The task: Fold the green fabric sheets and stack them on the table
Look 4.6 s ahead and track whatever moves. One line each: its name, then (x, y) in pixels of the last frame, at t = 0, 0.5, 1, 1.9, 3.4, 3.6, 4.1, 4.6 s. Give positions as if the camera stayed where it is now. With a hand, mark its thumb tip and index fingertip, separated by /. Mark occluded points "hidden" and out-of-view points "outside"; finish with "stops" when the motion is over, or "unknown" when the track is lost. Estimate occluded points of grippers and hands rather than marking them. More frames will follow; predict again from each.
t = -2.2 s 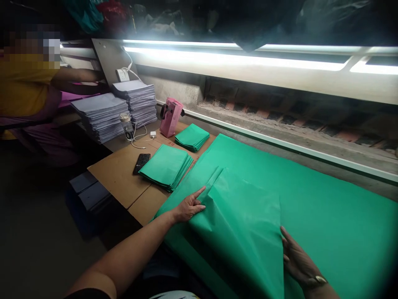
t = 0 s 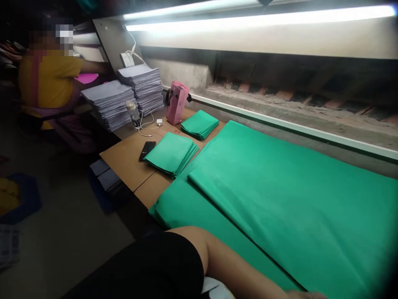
green fabric sheet: (292, 228) (277, 223) (299, 242) (268, 222) (329, 246) (280, 223) (258, 219) (259, 222)
left hand: outside (191, 194)/(191, 176) (193, 182)/(209, 188) unknown

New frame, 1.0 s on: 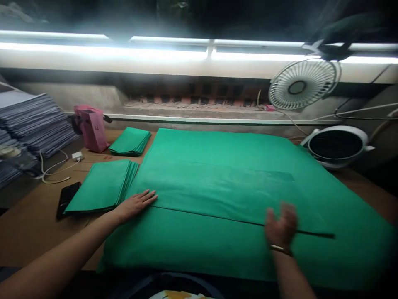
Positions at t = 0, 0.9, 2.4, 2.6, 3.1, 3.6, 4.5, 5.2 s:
green fabric sheet: (221, 195) (210, 194) (235, 187) (210, 190) (199, 197) stops
right hand: (267, 210)/(279, 204) (282, 210)/(299, 207) (234, 205)/(225, 207) (226, 210)/(225, 218) (224, 216)/(226, 225) (224, 212)/(228, 224) (211, 250)/(213, 229) (217, 162)/(223, 158)

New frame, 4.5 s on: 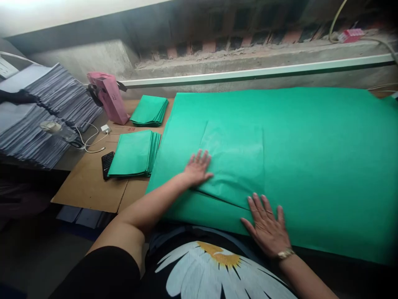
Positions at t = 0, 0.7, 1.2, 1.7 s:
green fabric sheet: (231, 166) (228, 167) (230, 172) (238, 160)
left hand: (214, 180)/(212, 162) (190, 179)/(202, 173) (193, 174)/(200, 169) (196, 164)/(191, 169)
right hand: (242, 216)/(244, 197) (251, 128)/(259, 124) unknown

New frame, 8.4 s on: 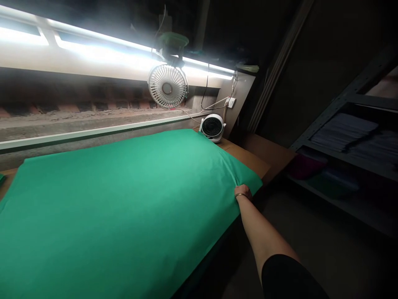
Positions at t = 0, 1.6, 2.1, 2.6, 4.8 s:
green fabric sheet: (127, 203) (129, 201) (126, 208) (133, 219) (146, 201)
right hand: (237, 187)/(241, 190) (231, 180)/(232, 180) (221, 175)/(226, 178) (184, 203)/(187, 202) unknown

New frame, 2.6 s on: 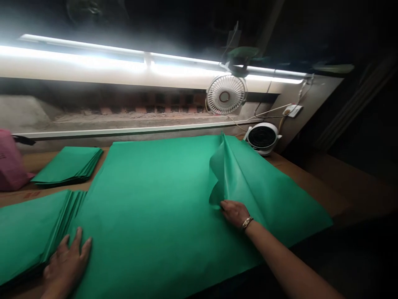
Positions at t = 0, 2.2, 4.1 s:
green fabric sheet: (174, 208) (187, 195) hidden
left hand: (84, 238)/(78, 230) (180, 190)/(171, 181) unknown

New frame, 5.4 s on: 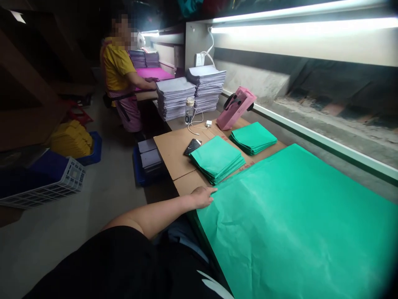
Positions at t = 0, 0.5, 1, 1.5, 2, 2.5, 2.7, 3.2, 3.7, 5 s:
green fabric sheet: (292, 233) (294, 231) (302, 243) (301, 227) (308, 237) (303, 243) (294, 232) (269, 207) (262, 209) (258, 218)
left hand: (211, 199)/(216, 190) (211, 199)/(218, 188) (233, 199)/(238, 187) (236, 199)/(241, 187) (241, 200)/(241, 180) (240, 194)/(237, 180) (240, 193)/(237, 179) (236, 184)/(232, 186) (232, 185)/(231, 185) (229, 186)/(240, 177)

